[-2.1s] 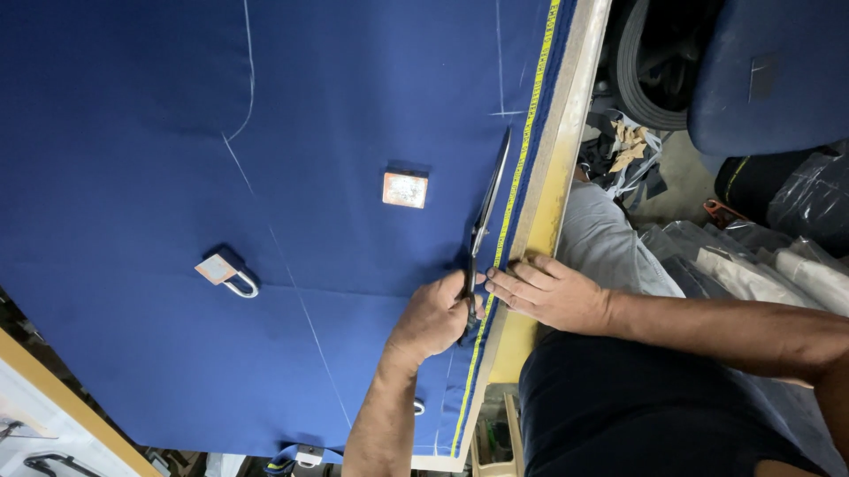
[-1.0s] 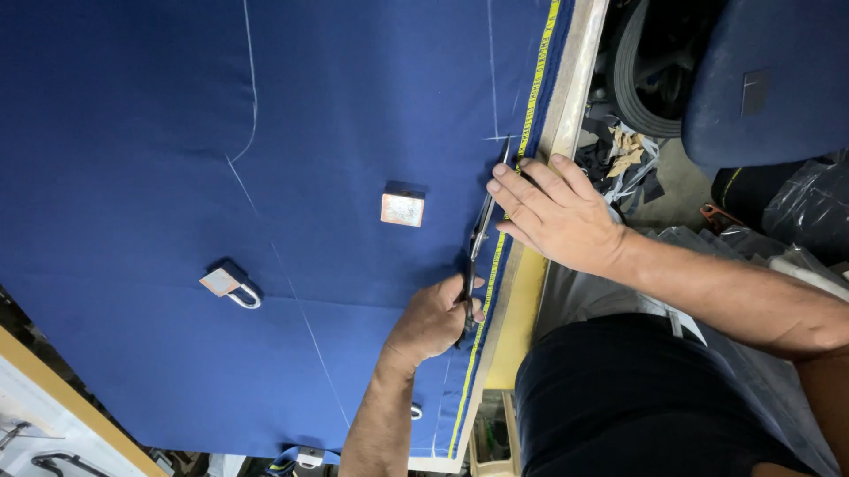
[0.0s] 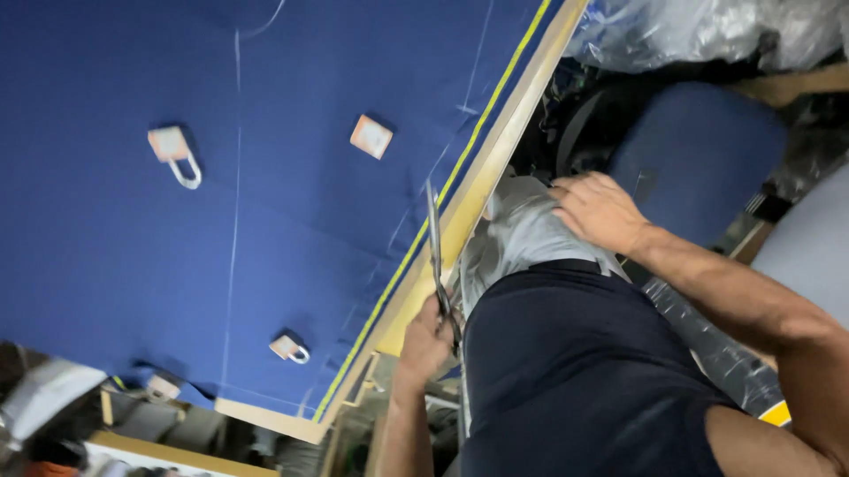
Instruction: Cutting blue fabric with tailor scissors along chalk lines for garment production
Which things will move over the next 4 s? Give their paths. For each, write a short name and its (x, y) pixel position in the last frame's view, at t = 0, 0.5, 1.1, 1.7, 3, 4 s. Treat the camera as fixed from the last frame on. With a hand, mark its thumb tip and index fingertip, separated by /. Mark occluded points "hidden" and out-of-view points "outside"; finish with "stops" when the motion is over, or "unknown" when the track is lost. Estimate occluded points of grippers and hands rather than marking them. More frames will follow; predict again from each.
tailor scissors with black handles: (438, 269) (470, 268) (543, 217) (538, 205) (567, 131) (556, 160)
left hand: (456, 313)/(454, 292) (490, 316)/(476, 309) (578, 266)/(568, 271) (585, 243)/(569, 248) (637, 164)/(633, 140) (612, 205)/(607, 202)
right hand: (554, 213)/(552, 191) (576, 135)/(572, 111) (530, 32)/outside (531, 25)/outside (535, 18)/outside (538, 117)/(507, 93)

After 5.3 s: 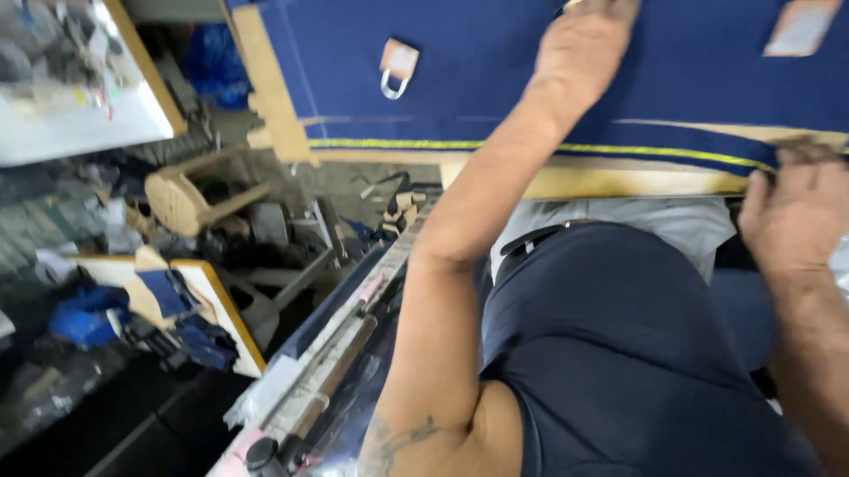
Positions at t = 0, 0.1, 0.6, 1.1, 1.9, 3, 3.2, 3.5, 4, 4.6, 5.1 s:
tailor scissors with black handles: (630, 41) (619, 25) outside outside outside outside outside outside outside outside (609, 16)
long blue fabric strip with yellow selvedge: (604, 148) (590, 151) (544, 149) (589, 172) outside hidden hidden hidden hidden hidden hidden
left hand: (597, 28)/(622, 7) (580, 52)/(605, 16) (465, 149)/(443, 148) (546, 205)/(560, 193) outside (797, 146)/(794, 123) (783, 143)/(779, 125) (753, 134)/(753, 120) (559, 67)/(554, 38) (557, 36)/(549, 18) (539, 87)/(533, 72)
right hand: (754, 175)/(781, 147) (749, 172)/(784, 142) (731, 167)/(744, 160) (612, 218)/(647, 137) outside unknown

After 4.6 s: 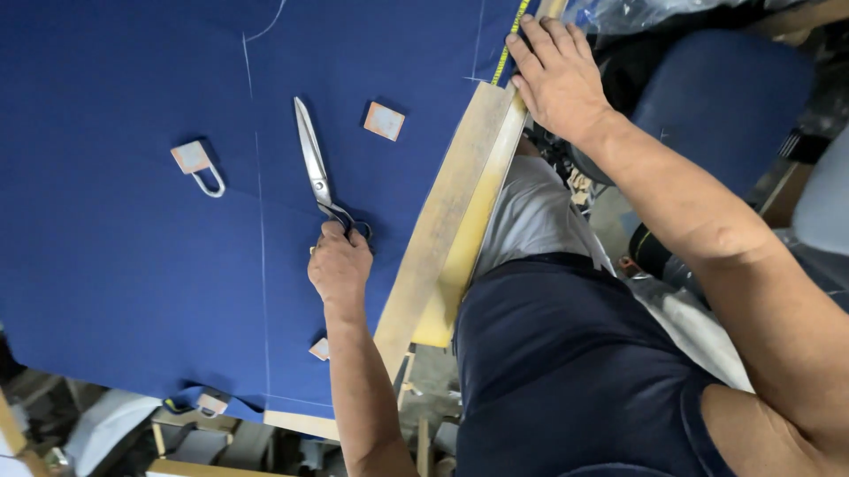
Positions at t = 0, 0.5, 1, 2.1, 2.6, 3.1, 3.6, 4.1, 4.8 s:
tailor scissors with black handles: (321, 189) (342, 216) (453, 197) (487, 154) (486, 154) (490, 136) (498, 112) (505, 93) (510, 67)
left hand: (353, 233)/(338, 238) (374, 268)/(363, 267) (455, 254)/(432, 234) (487, 215)/(492, 200) (475, 219)/(489, 209) (483, 203)/(495, 191) (488, 181)/(500, 172) (493, 162)/(508, 154) (495, 138)/(509, 135)
right hand: (515, 80)/(512, 38) (518, 81)/(517, 37) (540, 40)/outside (539, 49)/(539, 1) (540, 48)/outside (545, 2)/outside outside outside outside

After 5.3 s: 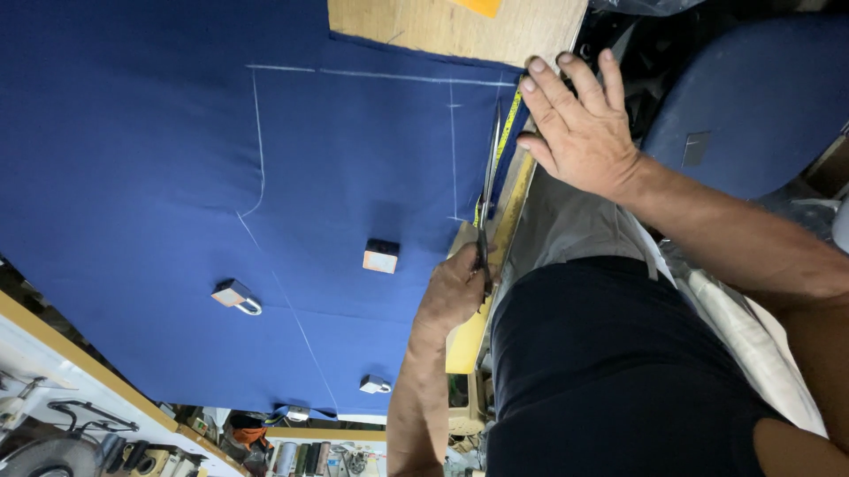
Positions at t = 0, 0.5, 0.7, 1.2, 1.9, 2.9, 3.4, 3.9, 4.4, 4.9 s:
tailor scissors with black handles: (486, 203) (488, 187) (492, 173) (519, 220) (524, 239) (583, 122) (599, 56) (600, 50) (593, 48) (603, 43)
short blue fabric strip with yellow selvedge: (504, 136) (504, 136) (504, 136) (519, 153) hidden hidden hidden hidden hidden hidden
narrow plain blue fabric strip: hidden hidden hidden hidden hidden (436, 68) (440, 44) (449, 37) (435, 47) (427, 47)
left hand: (479, 269)/(493, 256) (484, 253)/(498, 238) (493, 243)/(500, 241) (517, 294)/(513, 287) (557, 297)/(540, 289) (659, 175)/(644, 159) (703, 83)/(698, 62) (701, 83)/(686, 40) (697, 81)/(682, 37) (715, 71)/(714, 40)
right hand: (510, 140)/(524, 79) (509, 140)/(521, 81) (511, 141)/(521, 82) (566, 132)/(569, 117) (582, 131)/(571, 107) (468, 56)/(488, 43) (493, 53)/(503, 38) (499, 45)/(504, 42) (495, 55)/(499, 53) (496, 55)/(500, 57)

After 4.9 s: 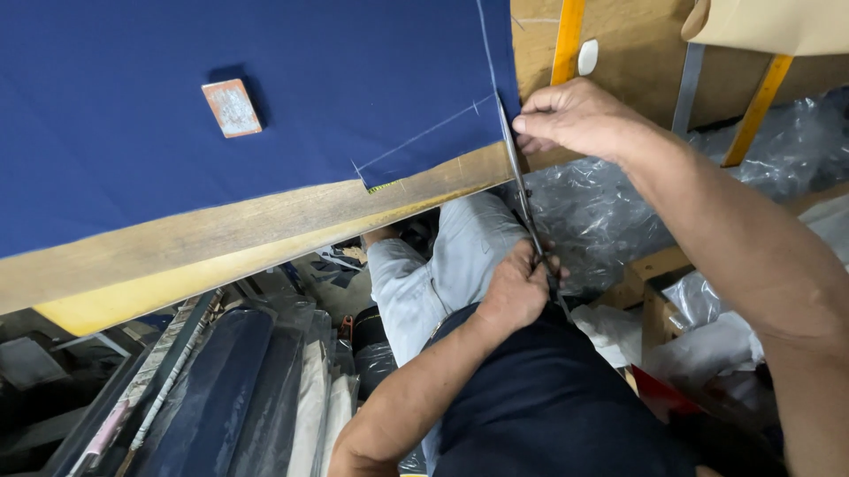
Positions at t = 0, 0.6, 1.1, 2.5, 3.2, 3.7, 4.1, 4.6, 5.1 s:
tailor scissors with black handles: (521, 193) (516, 176) (512, 149) (499, 80) (493, 58) (488, 34) (484, 16) (480, 136) (363, 248)
narrow plain blue fabric strip: (503, 66) (504, 56) (506, 51) (503, 47) (502, 44) (501, 43) (501, 44) (515, 31) outside
left hand: (544, 262)/(555, 248) (550, 244)/(557, 236) (548, 223)/(556, 216) (548, 154)/(552, 165) (535, 130)/(540, 139) (530, 111)/(537, 112) (524, 98)/(531, 95) (507, 227)/(515, 219) (398, 317)/(398, 295)
right hand: (521, 129)/(514, 132) (517, 127)/(517, 133) (519, 125)/(516, 132) (530, 137)/(516, 141) (525, 133)/(527, 148) (528, 142)/(532, 150) (532, 148)/(523, 147) (555, 60)/(551, 57) outside

